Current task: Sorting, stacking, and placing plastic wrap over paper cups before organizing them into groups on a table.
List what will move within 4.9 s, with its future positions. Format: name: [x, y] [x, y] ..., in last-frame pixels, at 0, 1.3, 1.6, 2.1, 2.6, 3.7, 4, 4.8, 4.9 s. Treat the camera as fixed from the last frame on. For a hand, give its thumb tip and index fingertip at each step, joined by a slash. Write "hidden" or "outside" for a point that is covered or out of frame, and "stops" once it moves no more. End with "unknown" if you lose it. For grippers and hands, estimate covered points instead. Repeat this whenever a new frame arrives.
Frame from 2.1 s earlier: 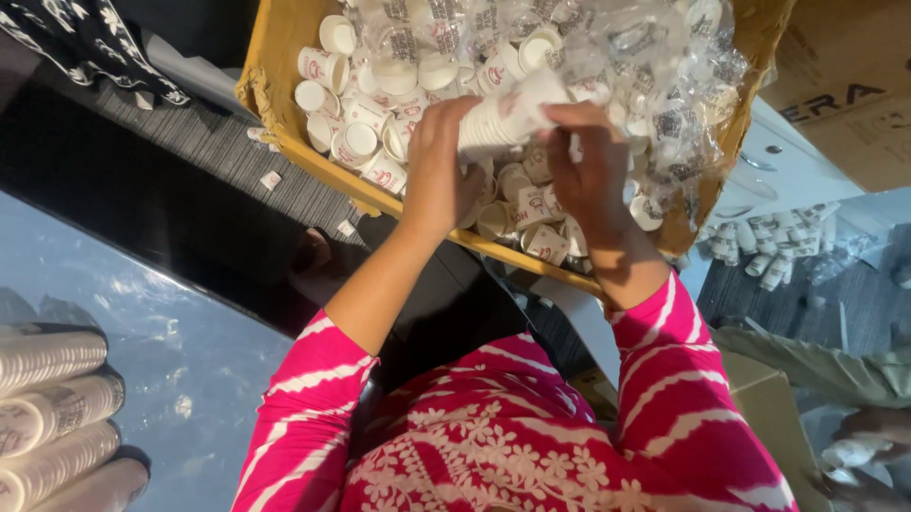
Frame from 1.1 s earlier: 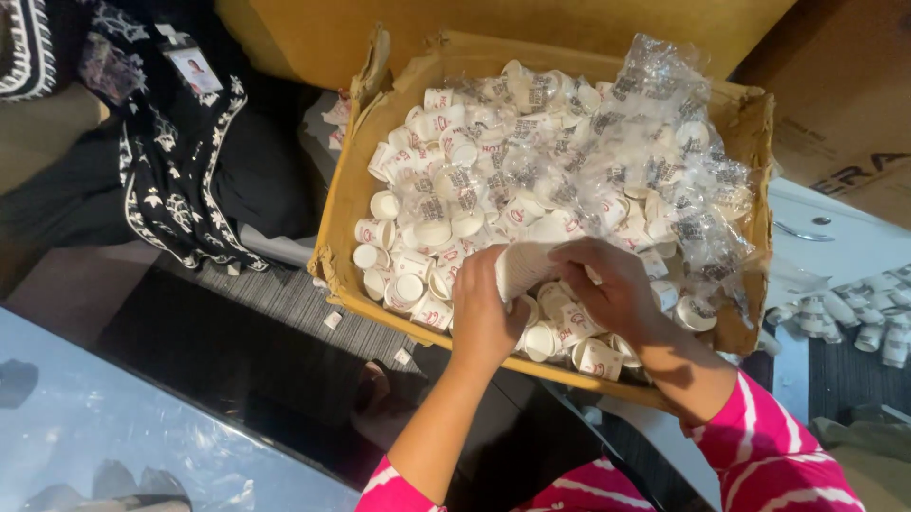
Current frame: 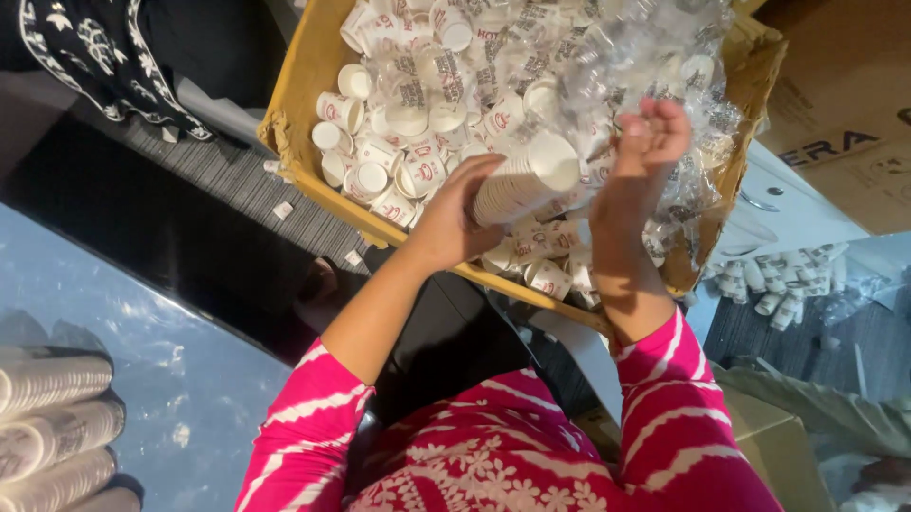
stack of white paper cups: [524, 181] [475, 148] [486, 151] [508, 173] [528, 195] [552, 169] [575, 169] [576, 189] [592, 182]
clear plastic sleeve: hidden hidden hidden hidden hidden [495, 135] [473, 142] [422, 142] [416, 142]
white paper cup with red print: hidden hidden [551, 155] [621, 152] [578, 189] hidden hidden hidden hidden
left hand: [502, 234]/[506, 165] [478, 200]/[452, 139] [485, 202]/[462, 140] [488, 219]/[480, 152] [482, 238]/[492, 172] [476, 207]/[476, 167] [472, 193]/[463, 182] [501, 220]/[500, 176] [503, 240]/[510, 191]
right hand: [624, 128]/[637, 110] [526, 272]/[505, 227] [544, 177]/[556, 147] [627, 165]/[645, 133] [585, 171]/[573, 166] [535, 206]/[613, 124] [552, 199]/[654, 129] [532, 218]/[649, 175] [552, 215]/[678, 165]

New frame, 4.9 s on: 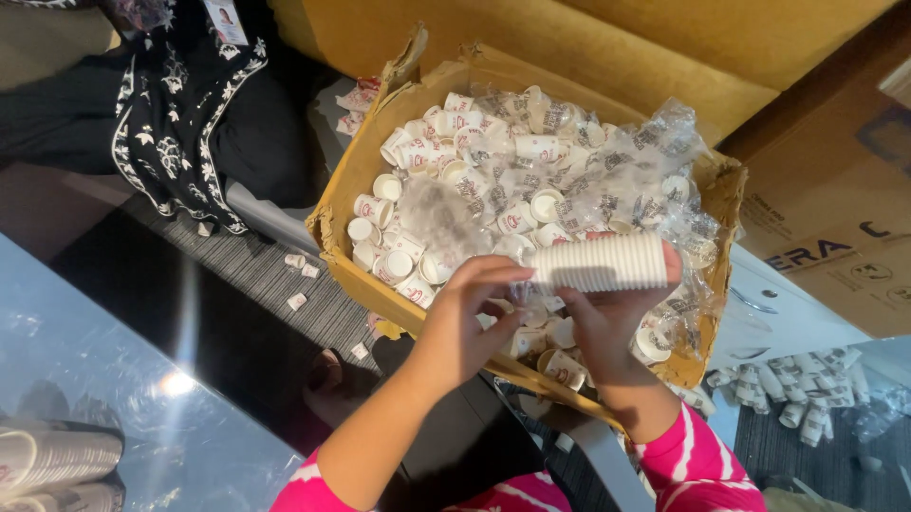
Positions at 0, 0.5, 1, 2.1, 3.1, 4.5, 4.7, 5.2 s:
stack of white paper cups: [591, 266] [515, 331] [415, 345] [387, 323] [316, 337] [314, 341] [311, 348] [306, 353]
clear plastic sleeve: [448, 228] [360, 305] [365, 387] [389, 367] [353, 394] [303, 375] [309, 366] [312, 344]
left hand: [517, 311]/[524, 269] [434, 387]/[424, 355] [387, 402]/[358, 339] [409, 357]/[378, 291] [305, 329]/[276, 272] [275, 325]/[307, 302] [271, 322]/[305, 310] [272, 330]/[293, 321]
right hand: [557, 294]/[661, 256] [479, 382]/[580, 299] [426, 395]/[441, 305] [502, 257]/[498, 224] [364, 379]/[331, 337] [357, 357]/[345, 346] [349, 358]/[335, 350] [338, 357]/[330, 345]

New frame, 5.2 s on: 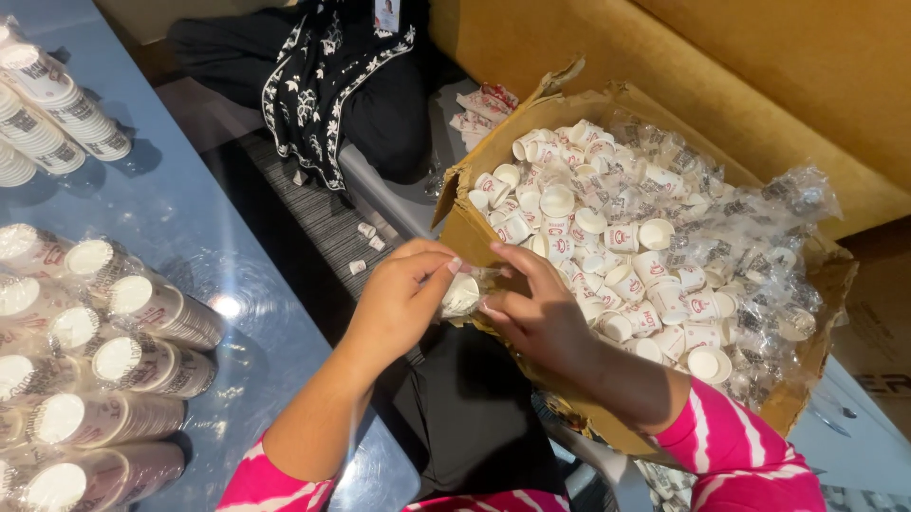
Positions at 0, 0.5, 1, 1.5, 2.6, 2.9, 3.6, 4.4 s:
stack of white paper cups: [460, 296] [508, 361] [509, 379] [500, 380] outside outside outside hidden
clear plastic sleeve: [467, 290] [510, 347] [507, 371] [500, 371] outside outside outside hidden
left hand: [453, 264]/[464, 264] [523, 337]/[508, 296] [492, 288]/[482, 300] [472, 273]/[483, 281] outside outside outside [526, 231]/[528, 218]
right hand: [487, 309]/[487, 296] [535, 269]/[538, 264] [506, 298]/[506, 266] [493, 292]/[486, 275] [531, 283]/[512, 273] [528, 280]/[512, 273] [533, 289]/[517, 281] [497, 320]/[499, 307]

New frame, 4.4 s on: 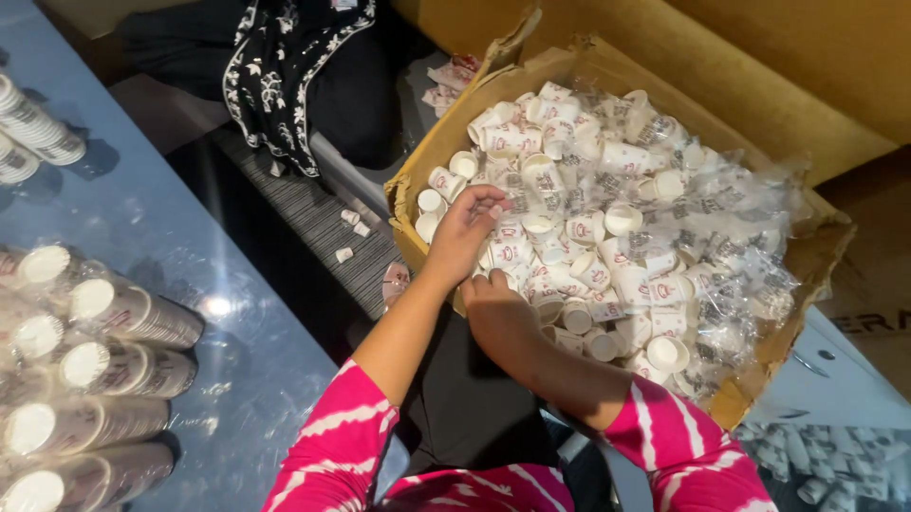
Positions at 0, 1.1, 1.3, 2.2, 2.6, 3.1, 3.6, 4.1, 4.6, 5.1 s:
stack of white paper cups: hidden [507, 223] [503, 223] [517, 237] [523, 247] [517, 226] [519, 233] [524, 238] stops
left hand: [494, 221]/[496, 208] [513, 243]/[499, 196] [509, 242]/[498, 198] [513, 260]/[523, 214] [519, 273]/[531, 212] [516, 249]/[509, 199] [514, 257]/[532, 216] [514, 259]/[530, 218] [511, 259]/[523, 210] [513, 261]/[524, 211]
right hand: [479, 314]/[479, 300] [515, 286]/[524, 278] [535, 265]/[540, 263] [559, 283]/[552, 274] [540, 233]/[534, 220] [562, 221]/[563, 215] [563, 232]/[563, 240] [539, 284]/[554, 254] [556, 254]/[566, 235] [534, 233]/[542, 201]

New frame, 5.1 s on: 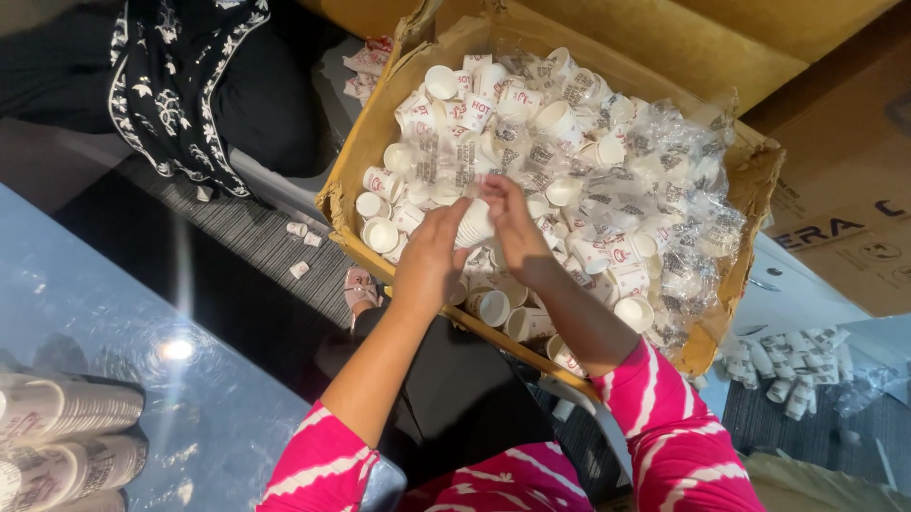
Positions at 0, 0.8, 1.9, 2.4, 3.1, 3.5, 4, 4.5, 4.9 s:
stack of white paper cups: [474, 223] [473, 219] [478, 234] [465, 225] [442, 212] [455, 221] [452, 216] [461, 220] [462, 221]
white paper cup with red print: hidden hidden hidden hidden [523, 198] [457, 216] hidden hidden hidden
white paper cup with red print: hidden hidden hidden hidden hidden hidden [519, 192] [470, 214] hidden
left hand: [463, 254]/[462, 200] [463, 250]/[460, 192] [484, 268]/[466, 198] [475, 254]/[450, 191] [453, 234]/[422, 180] [471, 251]/[448, 197] [451, 239]/[432, 184] [460, 250]/[453, 191] [452, 249]/[457, 195]
right hand: [479, 221]/[481, 185] [498, 218]/[492, 182] [497, 236]/[491, 224] [485, 240]/[479, 224] [511, 217]/[520, 198] [489, 233]/[486, 205] [525, 208]/[524, 186] [489, 251]/[494, 234] [531, 214]/[531, 205]

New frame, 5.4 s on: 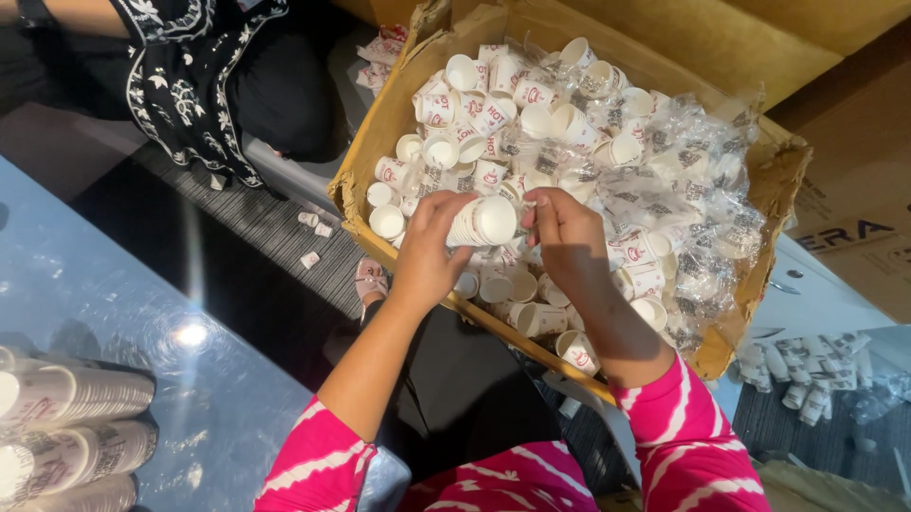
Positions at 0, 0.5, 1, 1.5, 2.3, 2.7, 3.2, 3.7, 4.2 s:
stack of white paper cups: [481, 223] [468, 211] [471, 213] [464, 204] [454, 207] [471, 220] [448, 212] [426, 201] [478, 230]
white paper cup with red print: hidden [525, 213] [482, 209] hidden hidden hidden hidden hidden hidden
white paper cup with red print: hidden hidden hidden hidden hidden [528, 236] [450, 207] hidden hidden
left hand: [469, 255]/[477, 200] [465, 239]/[456, 186] [466, 246]/[462, 191] [460, 233]/[439, 182] [457, 232]/[435, 187] [459, 236]/[449, 193] [464, 240]/[442, 193] [454, 234]/[418, 187] [486, 267]/[451, 210]
right hand: [532, 210]/[517, 199] [528, 220]/[524, 201] [508, 236]/[513, 221] [550, 204]/[547, 192] [515, 292]/[515, 290] [554, 213]/[552, 205] [512, 226]/[511, 230] [487, 273]/[492, 250] [499, 281]/[502, 249]

